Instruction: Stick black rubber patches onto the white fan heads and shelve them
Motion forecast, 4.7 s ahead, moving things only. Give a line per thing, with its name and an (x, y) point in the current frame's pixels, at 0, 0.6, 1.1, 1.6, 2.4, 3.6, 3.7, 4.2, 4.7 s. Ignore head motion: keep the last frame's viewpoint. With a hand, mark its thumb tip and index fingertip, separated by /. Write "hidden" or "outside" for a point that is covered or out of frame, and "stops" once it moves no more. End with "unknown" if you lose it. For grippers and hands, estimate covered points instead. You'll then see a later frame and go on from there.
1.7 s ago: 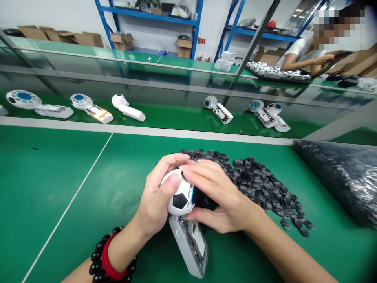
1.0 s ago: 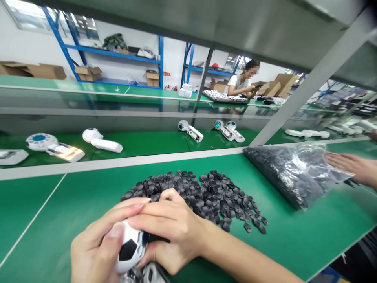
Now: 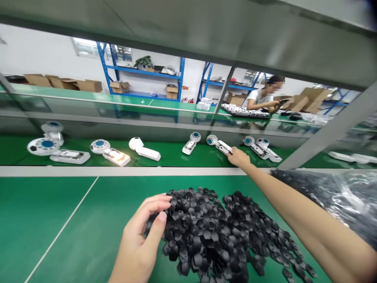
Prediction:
white soccer-ball handheld fan: (220, 145) outside outside outside outside (256, 154) stops
white soccer-ball handheld fan: (144, 149) (144, 149) (144, 149) (144, 149) (144, 149) (190, 148) (192, 150) (173, 260) (177, 268)
left hand: (164, 205)/(168, 209) (146, 214)/(157, 208) (178, 216)/(183, 209) (174, 222)/(182, 210) (163, 237)/(181, 226) (163, 201)/(162, 197) (164, 200)/(160, 192) (179, 230)/(179, 206) (169, 225)/(180, 205)
right hand: (222, 147)/(223, 146) (205, 195)/(207, 208) (195, 207)/(194, 209) (175, 277)/(178, 229) outside/(165, 244) (194, 154)/(196, 149) (191, 155)/(193, 155) (194, 206)/(190, 210) (188, 205)/(185, 209)

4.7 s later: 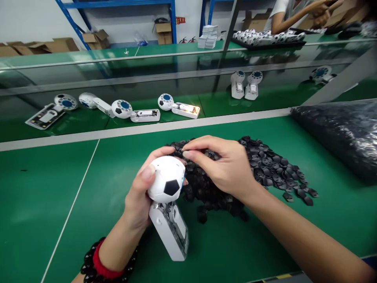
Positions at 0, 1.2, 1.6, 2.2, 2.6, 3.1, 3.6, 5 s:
white soccer-ball fan with lit handle: (178, 107) (178, 107) (178, 107) (178, 107) (195, 90) hidden hidden hidden
left hand: (153, 168)/(173, 152) (137, 195)/(166, 182) (131, 180)/(152, 172) (151, 152)/(151, 145) (150, 147)/(141, 135) (166, 180)/(167, 160) (154, 162)/(172, 155) (153, 182)/(172, 170)
right hand: (184, 152)/(180, 155) (165, 220)/(148, 198) (151, 231)/(144, 180) (224, 94)/(226, 92) (204, 116)/(204, 110) (201, 154)/(198, 152) (168, 169)/(162, 170) (164, 236)/(156, 187)

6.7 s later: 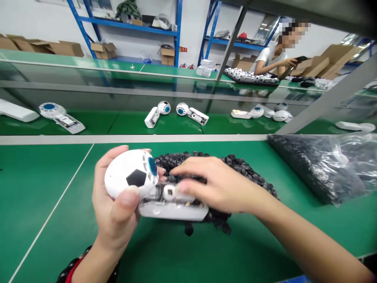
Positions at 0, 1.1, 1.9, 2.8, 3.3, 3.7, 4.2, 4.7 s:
white soccer-ball handheld fan: (152, 187) (173, 216) (174, 214) (171, 217) (170, 220) (168, 222) (166, 224) (151, 169)
left hand: (144, 181)/(129, 148) (159, 183)/(175, 162) (163, 175)/(176, 169) (166, 169)/(173, 172) (167, 170)/(175, 174) (163, 173)/(173, 171) (151, 191)/(172, 186) (135, 129)/(147, 126)
right hand: (173, 177)/(173, 169) (179, 182)/(174, 177) (187, 184)/(172, 178) (173, 199)/(171, 193) (184, 181)/(175, 185) (169, 222)/(165, 191) (166, 219)/(161, 199) (159, 219)/(160, 151)

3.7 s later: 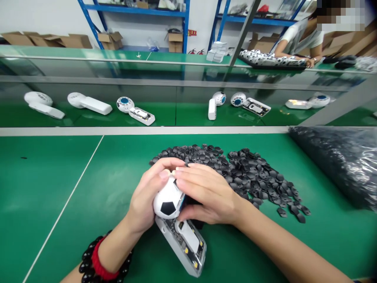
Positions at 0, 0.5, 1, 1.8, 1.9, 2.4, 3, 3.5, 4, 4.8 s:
white soccer-ball handheld fan: (177, 220) (185, 226) hidden (280, 90) stops
white soccer-ball handheld fan: (250, 103) (250, 103) (250, 103) (265, 102) (269, 110) (243, 135) (248, 134) stops
white soccer-ball handheld fan: (216, 105) (216, 105) (216, 105) (240, 97) (239, 100) (163, 92) (185, 199) (178, 194) (187, 195) (190, 190)
left hand: (171, 168)/(182, 165) (159, 187)/(182, 182) (140, 118)/(153, 116) (247, 103)/(241, 105) (243, 103)/(241, 105) (169, 115)/(174, 119) (209, 195)/(193, 161) (181, 171)/(183, 156) (188, 182)/(194, 153) (181, 172)/(187, 154)
right hand: (179, 220)/(174, 187) (175, 218)/(169, 196) (167, 215)/(168, 144) (263, 107)/(268, 104) (261, 110)/(262, 108) (244, 137)/(235, 130) (226, 144)/(218, 144) (190, 213)/(186, 174) (198, 187)/(186, 179) (175, 206)/(184, 166)

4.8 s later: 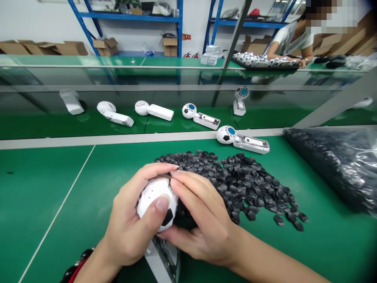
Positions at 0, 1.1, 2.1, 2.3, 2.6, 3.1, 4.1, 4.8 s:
white soccer-ball handheld fan: (160, 226) (220, 97) (284, 90) stops
white soccer-ball handheld fan: (200, 116) (200, 116) (167, 219) (169, 220) (172, 222) (173, 224) (245, 100) (262, 98)
white soccer-ball handheld fan: (154, 110) (154, 110) (154, 110) (154, 110) (154, 110) (154, 110) (154, 110) (139, 187)
left hand: (167, 189)/(174, 169) (145, 158)/(145, 140) (172, 193)/(174, 175) unknown
right hand: (160, 228)/(167, 185) (217, 120)/(218, 108) (210, 165)/(210, 167) (203, 162)/(200, 163) (191, 209)/(175, 191) (174, 235)/(176, 188) (228, 104)/(228, 102) (173, 184)/(179, 198)

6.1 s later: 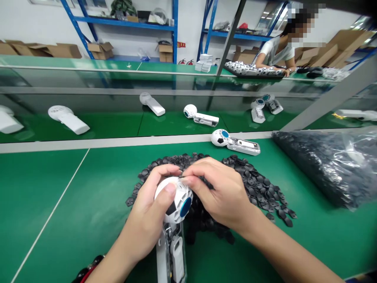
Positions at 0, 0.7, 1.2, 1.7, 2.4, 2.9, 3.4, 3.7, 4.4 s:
white soccer-ball handheld fan: (172, 224) (173, 225) (180, 226) (176, 217) (179, 230) (186, 138) (228, 102) stops
white soccer-ball handheld fan: (200, 116) (200, 116) (200, 116) (200, 116) (200, 116) (200, 116) (238, 109) (179, 157) (149, 227)
left hand: (175, 176)/(178, 170) (168, 174)/(175, 170) (165, 173)/(176, 169) (159, 177)/(175, 173) (163, 184)/(176, 181) (142, 128)/(135, 102) (156, 172)/(157, 168) (135, 170)/(142, 145) (164, 178)/(168, 175)
right hand: (185, 173)/(182, 181) (177, 190)/(171, 193) (189, 173)/(178, 178) (171, 236)/(172, 185) (167, 226)/(164, 189) (176, 179)/(173, 132) (234, 106)/(237, 108) (194, 159)/(195, 161) (178, 173)/(162, 177)

